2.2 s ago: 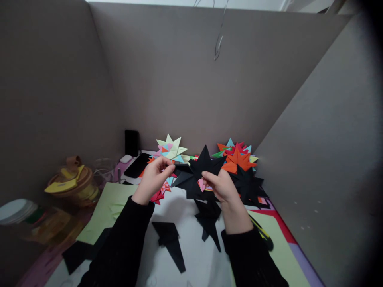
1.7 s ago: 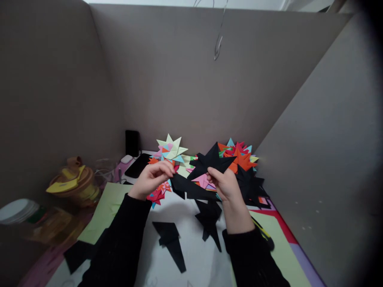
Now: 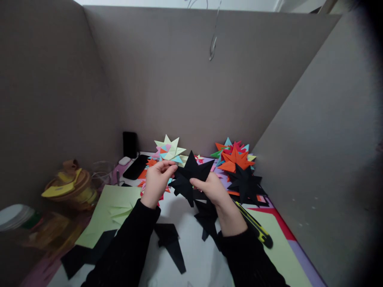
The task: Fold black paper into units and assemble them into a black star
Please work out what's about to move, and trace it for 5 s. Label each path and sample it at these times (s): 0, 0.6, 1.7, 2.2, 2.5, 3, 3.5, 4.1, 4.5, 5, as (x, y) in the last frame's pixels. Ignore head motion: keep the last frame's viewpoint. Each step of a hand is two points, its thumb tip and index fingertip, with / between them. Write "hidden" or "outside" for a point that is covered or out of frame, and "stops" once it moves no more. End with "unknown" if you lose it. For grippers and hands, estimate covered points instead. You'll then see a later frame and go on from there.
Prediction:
left hand: (178, 165)/(176, 164) (181, 172)/(183, 171) (179, 169)/(176, 172) (186, 172)/(182, 171) (182, 167)/(178, 168) (180, 165)/(178, 168) (179, 164)/(175, 167) (179, 165)/(175, 171) (182, 173)/(184, 172) (181, 173)/(180, 176)
right hand: (191, 180)/(191, 180) (195, 181)/(195, 181) (190, 183)/(193, 188) (191, 178)/(190, 177) (195, 173)/(191, 171) (191, 176)/(189, 176) (186, 178)/(188, 168) (190, 177)/(190, 166) (192, 177)/(192, 168) (193, 178)/(192, 169)

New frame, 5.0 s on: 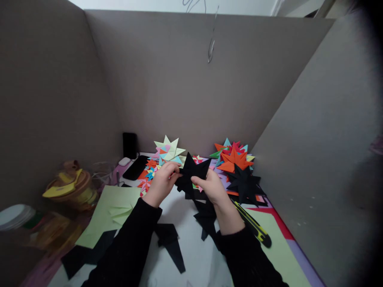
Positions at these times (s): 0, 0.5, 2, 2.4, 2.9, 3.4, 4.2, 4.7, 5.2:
left hand: (180, 173)/(180, 176) (177, 172)/(179, 174) (178, 171)/(182, 170) (182, 175)/(184, 169) (186, 180)/(188, 176) (175, 167)/(173, 176) (184, 174)/(185, 171) (179, 169)/(180, 173) (177, 169)/(176, 162)

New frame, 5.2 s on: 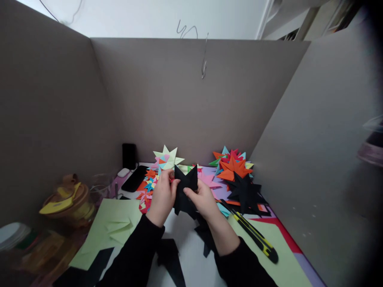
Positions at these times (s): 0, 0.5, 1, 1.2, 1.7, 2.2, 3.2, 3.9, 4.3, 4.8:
partly assembled black paper star: (187, 184) (191, 180) (192, 179) (189, 179) (190, 183) (193, 184) (188, 186) (187, 184) (188, 193) (190, 199)
folded black paper unit: (180, 198) (181, 190) (181, 189) (179, 188) (180, 194) hidden hidden hidden hidden hidden
left hand: (176, 179)/(175, 173) (176, 177)/(175, 180) (185, 182)/(180, 177) (183, 181)/(179, 181) (185, 185)/(177, 179) (180, 184)/(177, 173) (190, 191)/(191, 187) (189, 187)/(189, 185) (189, 191)/(190, 188) (189, 194)/(192, 190)
right hand: (185, 188)/(184, 181) (191, 184)/(192, 175) (190, 183)/(193, 174) (192, 182)/(190, 179) (188, 188)/(188, 186) (191, 188)/(191, 184) (190, 193)/(192, 176) (197, 183)/(196, 178) (196, 189)/(193, 178) (195, 193)/(190, 180)

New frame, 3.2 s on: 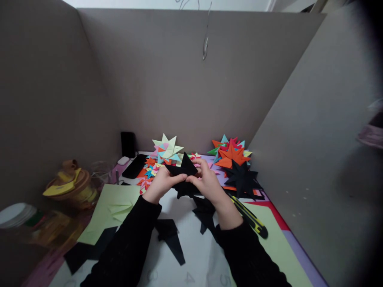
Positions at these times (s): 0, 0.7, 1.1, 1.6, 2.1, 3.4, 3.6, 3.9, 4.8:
partly assembled black paper star: (186, 171) (185, 170) (186, 177) (188, 183) (187, 178) (188, 167) (185, 166) (179, 166) (189, 170)
left hand: (187, 176)/(188, 173) (187, 172)/(187, 171) (186, 176)/(188, 174) (186, 178)/(190, 176) (187, 177)/(188, 174) (183, 168)/(173, 158) (183, 169)/(175, 162) (176, 169)/(170, 162) (163, 164)/(158, 159)
right hand: (188, 178)/(190, 162) (195, 168)/(194, 163) (194, 174)/(191, 164) (192, 177)/(187, 166) (193, 175)/(189, 166) (187, 170)/(189, 170) (188, 168)/(188, 164) (204, 169)/(196, 160) (200, 178)/(194, 173)

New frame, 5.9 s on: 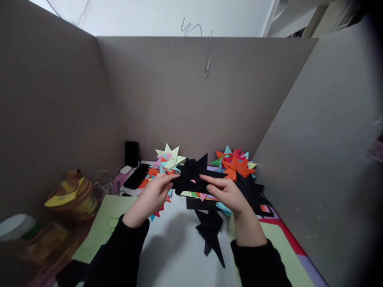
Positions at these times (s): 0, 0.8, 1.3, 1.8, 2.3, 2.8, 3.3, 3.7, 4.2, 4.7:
partly assembled black paper star: (197, 175) (193, 190) (194, 192) (194, 192) (195, 191) (194, 191) stops
folded black paper unit: (186, 173) (170, 188) (173, 192) (171, 187) (169, 188) (172, 191) (180, 192) (183, 190) (180, 191) (177, 197)
left hand: (172, 183)/(180, 178) (161, 174)/(160, 176) (164, 176)/(163, 175) (165, 177)/(165, 175) (164, 176)/(167, 172) (165, 178)/(170, 176) (173, 180)/(176, 176) (174, 184)/(175, 182) (172, 182)/(179, 178) (169, 181)/(170, 181)
right hand: (206, 187)/(199, 177) (204, 198)/(196, 194) (205, 199)/(198, 195) (206, 199)/(198, 195) (207, 198)/(199, 194) (205, 198)/(197, 196) (203, 199)/(194, 196) (204, 196)/(195, 192) (204, 198)/(194, 194) (203, 199)/(195, 196)

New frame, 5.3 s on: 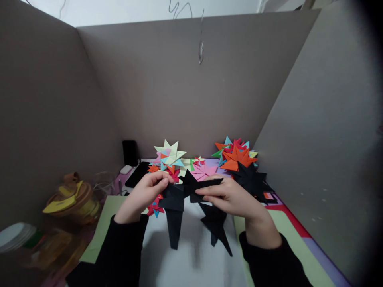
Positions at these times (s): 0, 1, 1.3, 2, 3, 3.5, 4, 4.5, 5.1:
partly assembled black paper star: (192, 185) (193, 180) (192, 183) (193, 183) (194, 182) (194, 186) (193, 187) (191, 185) (186, 197)
folded black paper unit: (174, 207) (168, 188) (167, 185) (168, 179) (172, 180) (169, 185) (173, 195) (171, 190) (163, 204)
left hand: (172, 179)/(172, 185) (165, 173)/(166, 166) (163, 170)/(162, 163) (161, 170)/(159, 163) (162, 173)/(164, 166) (162, 176)/(164, 171) (171, 181)/(174, 181) (168, 177)/(169, 173) (164, 184)/(164, 180)
right hand: (204, 196)/(194, 195) (206, 192)/(197, 188) (208, 193)/(198, 190) (207, 193)/(198, 191) (208, 191)/(199, 191) (207, 193)/(198, 194) (204, 194)/(195, 195) (204, 196)/(194, 196) (198, 206)/(189, 206)

